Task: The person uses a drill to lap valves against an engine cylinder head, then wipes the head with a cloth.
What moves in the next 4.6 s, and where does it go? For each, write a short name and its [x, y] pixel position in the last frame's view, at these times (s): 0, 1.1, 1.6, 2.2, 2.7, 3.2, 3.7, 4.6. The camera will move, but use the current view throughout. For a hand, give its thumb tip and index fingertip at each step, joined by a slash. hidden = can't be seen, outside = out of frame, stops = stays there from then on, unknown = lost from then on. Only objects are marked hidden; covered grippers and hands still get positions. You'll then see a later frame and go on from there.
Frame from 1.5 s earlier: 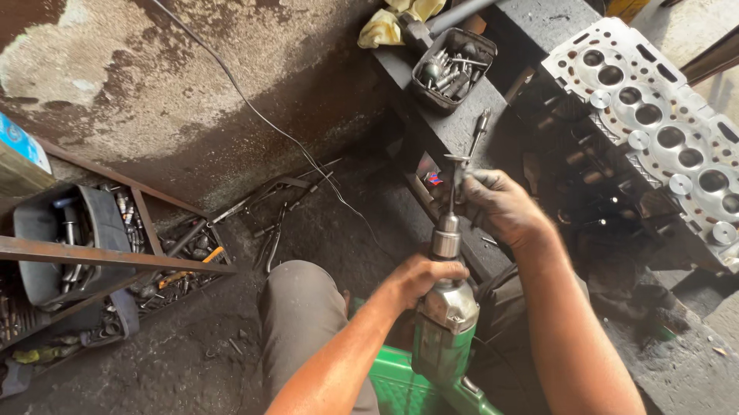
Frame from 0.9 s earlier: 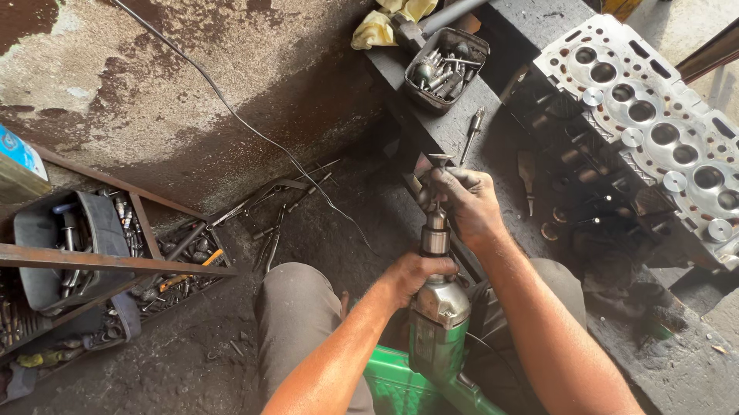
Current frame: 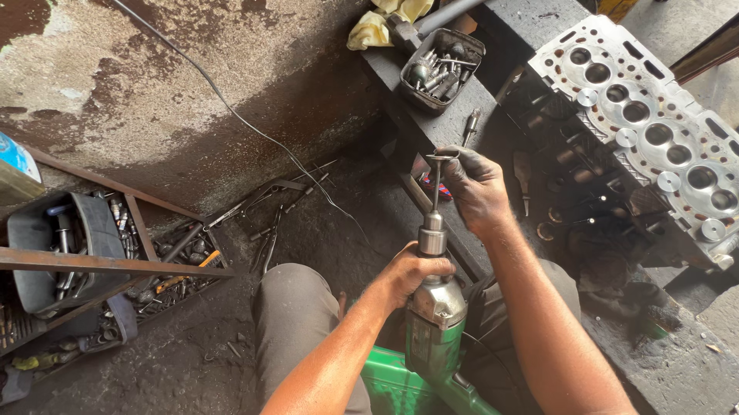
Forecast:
green electric drill: [435, 319] [452, 351] [447, 370] [457, 364] [459, 369] stops
steel engine valve: [438, 173] [493, 235] [480, 249] [489, 244] [495, 239] [492, 225] [492, 230] [500, 234]
left hand: [449, 268]/[449, 268] [484, 330]/[483, 313] [485, 330]/[476, 310] [491, 327]/[483, 306] [489, 326]/[485, 310] [484, 329]/[481, 312] stops
right hand: [450, 164]/[439, 152] [484, 220]/[477, 211] [486, 205]/[478, 211] [482, 225]/[502, 234] [496, 219]/[486, 213] [507, 205]/[491, 193] [504, 209]/[493, 200] [510, 206]/[501, 196]

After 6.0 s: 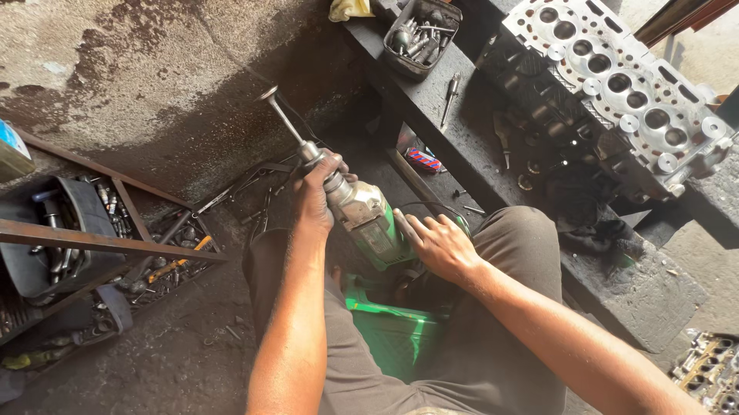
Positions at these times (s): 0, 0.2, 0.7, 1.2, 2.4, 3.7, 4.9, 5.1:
green electric drill: [369, 221] [366, 220] [367, 219] [362, 221] [362, 228] [358, 202] [419, 222] [395, 216]
steel engine valve: [278, 108] [274, 111] [279, 116] [270, 124] [288, 118] [242, 99] [153, 222] [197, 250]
left hand: [334, 157]/[331, 156] [329, 157]/[325, 155] [321, 155]/[321, 156] [317, 152]/[314, 157] [339, 159]/[335, 163] [268, 117]/[281, 118] [181, 236]/[190, 244] [208, 254]/[214, 261]
right hand: [419, 243]/[399, 209] [418, 244]/[396, 206] [416, 252]/[389, 204] [415, 254]/[382, 210] [405, 252]/[386, 213] [409, 230]/[385, 203] [407, 226]/[410, 233] [389, 222]/[390, 225]

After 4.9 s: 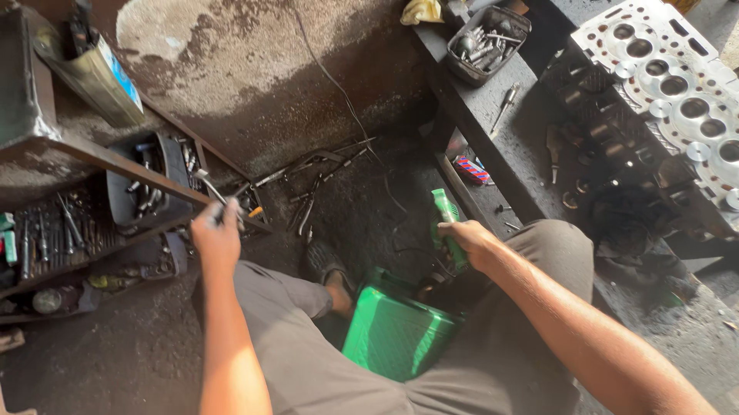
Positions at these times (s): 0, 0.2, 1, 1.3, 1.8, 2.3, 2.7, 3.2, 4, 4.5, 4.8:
green electric drill: [448, 228] [426, 220] [386, 167] [387, 150] [354, 104] stops
steel engine valve: [209, 186] [242, 220] [356, 203] [350, 189] [326, 179] [390, 63] [453, 68] [485, 81] [475, 83] stops
slim steel pilot tool: [505, 107] [505, 107] [505, 107] [505, 107] [505, 107] [505, 107] [505, 107] [505, 107] [505, 107] [505, 107] [467, 40]
left hand: [234, 201]/[239, 211] [252, 223]/[256, 230] [328, 168]/[326, 179] [326, 150]/[328, 161] [293, 124]/[297, 134] outside outside [516, 8]/[517, 7] [332, 100]/[315, 98] [320, 82]/[305, 89] [319, 81]/[310, 91]
right hand: [438, 229]/[439, 237] [422, 222]/[421, 226] [383, 197]/[383, 187] [368, 195]/[370, 176] [465, 53]/[481, 39] outside outside [520, 95]/[521, 104] [473, 81]/[488, 84] [440, 45]/[441, 56] [444, 57]/[466, 45]

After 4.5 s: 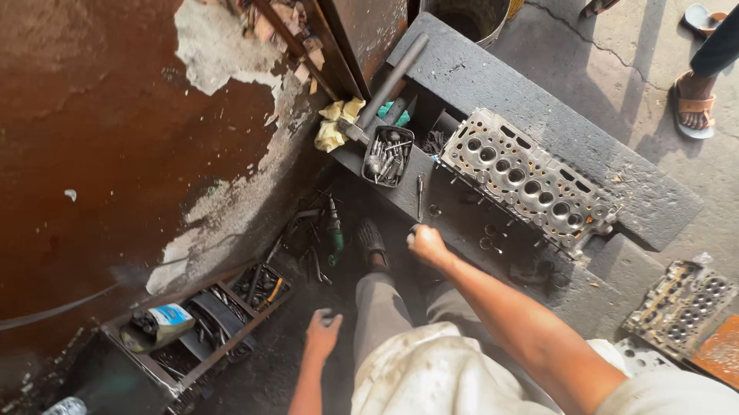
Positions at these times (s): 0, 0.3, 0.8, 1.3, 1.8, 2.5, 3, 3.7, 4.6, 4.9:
steel engine valve: [510, 197] [510, 197] [510, 197] [510, 197] [510, 197] [510, 197] [510, 197] [510, 197] [510, 197] [541, 190]
slim steel pilot tool: [420, 196] [424, 186] [409, 168] hidden hidden hidden hidden hidden hidden hidden
left hand: [340, 313]/[329, 308] [344, 327]/[337, 321] [338, 350]/[334, 353] [357, 262]/[350, 259] [439, 215]/[435, 195] [417, 244]/[400, 224] [425, 188]/[422, 184] [373, 165]/[366, 164] [399, 149]/[387, 134] [435, 184]/[427, 171]
right hand: [408, 235]/[410, 232] [411, 213]/[424, 197] [405, 176]/[404, 186] [429, 196]/[434, 190] [522, 263]/[525, 257] [474, 219]/[474, 220] [478, 217]/[479, 205] [467, 206]/[473, 201] [522, 218]/[529, 213] [516, 203]/[531, 193]

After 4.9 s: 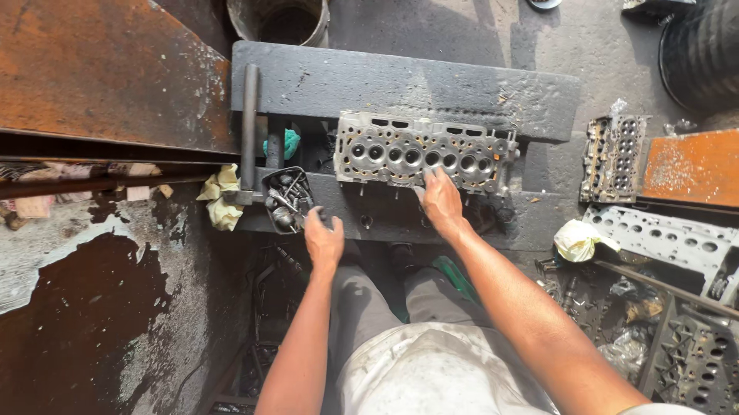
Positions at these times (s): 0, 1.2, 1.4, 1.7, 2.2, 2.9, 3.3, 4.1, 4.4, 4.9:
steel engine valve: [382, 174] [382, 174] [382, 174] [382, 174] [376, 160] [373, 172] [370, 146] [340, 145] [351, 145] [351, 145]
steel engine valve: [425, 179] [429, 177] [411, 149] [399, 143] [388, 141] [388, 147] stops
left hand: [336, 216]/[321, 207] [365, 216]/[360, 220] [340, 219]/[333, 223] [359, 193]/[351, 186] [382, 167]/[366, 153] [365, 171]/[365, 170] [333, 173]/[332, 166] [312, 197]/[311, 192] [335, 204]/[330, 193] [355, 205]/[353, 208]
right hand: [417, 190]/[425, 173] [434, 176]/[426, 181] [425, 141]/[419, 147] [397, 139]/[394, 140] [390, 141]/[407, 141] [385, 174]/[379, 162] [371, 146]/[366, 146] [350, 178]/[341, 141] [361, 178]/[360, 160] [394, 215]/[394, 204]

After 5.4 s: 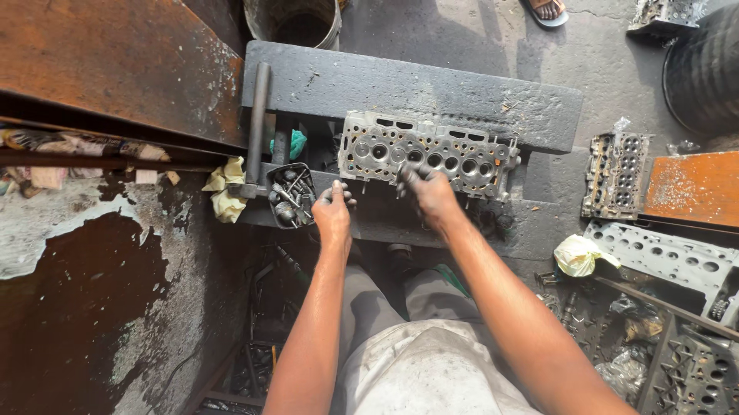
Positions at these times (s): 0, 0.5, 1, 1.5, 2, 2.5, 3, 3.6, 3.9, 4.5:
steel engine valve: [404, 173] [385, 154] [376, 156] stops
steel engine valve: [456, 184] [456, 184] [456, 184] [456, 184] [456, 184] [456, 184] [455, 185] [454, 185] [453, 185] [474, 172]
steel engine valve: [501, 152] [501, 152] [501, 152] [501, 152] [497, 160] [474, 160] [430, 163] [413, 163] stops
left hand: [337, 183]/[347, 188] [313, 208]/[322, 214] [319, 206]/[325, 211] [333, 208]/[338, 214] [345, 213]/[349, 218] [355, 221]/[357, 227] [355, 228]/[353, 235] [351, 228]/[348, 231] [355, 228]/[353, 232] [366, 230]/[361, 234]
right hand: [404, 172]/[399, 172] [387, 156]/[389, 158] [381, 159]/[395, 156] [383, 178]/[385, 163] [489, 165]/[505, 150] [474, 154]/[469, 158] [433, 157]/[427, 159] [411, 191]/[418, 183] [441, 196]/[453, 186] [477, 166]/[473, 169]

